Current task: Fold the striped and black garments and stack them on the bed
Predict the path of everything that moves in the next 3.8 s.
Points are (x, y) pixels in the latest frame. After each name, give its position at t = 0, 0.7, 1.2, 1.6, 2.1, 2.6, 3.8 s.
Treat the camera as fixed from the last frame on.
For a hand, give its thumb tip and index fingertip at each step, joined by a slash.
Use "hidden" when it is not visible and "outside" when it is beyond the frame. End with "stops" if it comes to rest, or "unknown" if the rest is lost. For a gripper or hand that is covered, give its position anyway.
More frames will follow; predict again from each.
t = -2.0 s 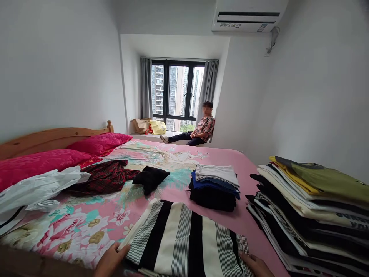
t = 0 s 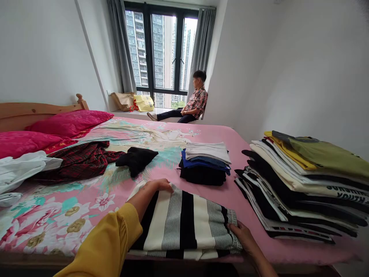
black and cream striped garment: (183, 221) (177, 217) (178, 219) (179, 224) (176, 223) (170, 219) (145, 222)

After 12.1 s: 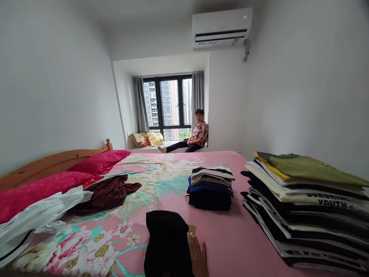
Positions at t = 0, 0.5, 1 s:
black garment: (168, 245) outside outside
right hand: (188, 251)/(184, 237) (247, 272)/(241, 261) outside

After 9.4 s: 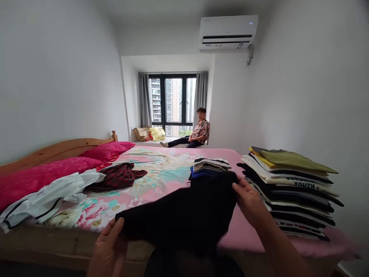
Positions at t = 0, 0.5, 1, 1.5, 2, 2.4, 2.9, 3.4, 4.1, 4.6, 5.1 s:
black garment: (184, 215) (194, 225) (197, 224) (202, 225) (204, 233) (204, 235) (205, 216) (214, 229) (184, 202) (171, 217) (171, 219)
left hand: (127, 222)/(123, 220) outside (201, 271)/(202, 255) (177, 236)/(187, 219) (169, 208)/(174, 195) (159, 206)/(162, 197) (159, 191)/(162, 186) (147, 194)/(153, 184) (139, 184)/(139, 176) (167, 257)/(169, 265) (174, 263)/(170, 264)
right hand: (232, 186)/(230, 176) outside/(202, 257) (215, 269)/(210, 262) (233, 256)/(226, 246) (254, 229)/(245, 220) (262, 211)/(254, 206) (259, 183)/(251, 178) (291, 193)/(275, 180) (204, 243)/(198, 227) outside/(167, 265) (219, 221)/(221, 219)

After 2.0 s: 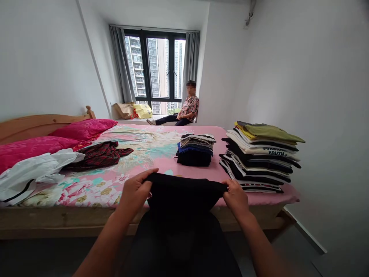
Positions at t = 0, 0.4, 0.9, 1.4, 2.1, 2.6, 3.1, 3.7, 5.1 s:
black garment: (184, 199) (184, 200) (185, 185) (190, 195) (166, 174) (155, 189) (157, 190) (159, 195) hidden
left hand: (148, 181)/(155, 168) (138, 180)/(143, 172) (137, 166)/(142, 161) (118, 169)/(127, 159) (117, 161)/(116, 153) (152, 220)/(154, 225) (159, 223)/(156, 224) (155, 235)/(147, 236) unknown
right hand: (229, 191)/(222, 185) (237, 176)/(231, 173) (237, 153)/(231, 149) (265, 158)/(253, 147) (183, 206)/(178, 194) (155, 242)/(152, 225) (200, 187)/(202, 186) (204, 201)/(206, 201) unknown

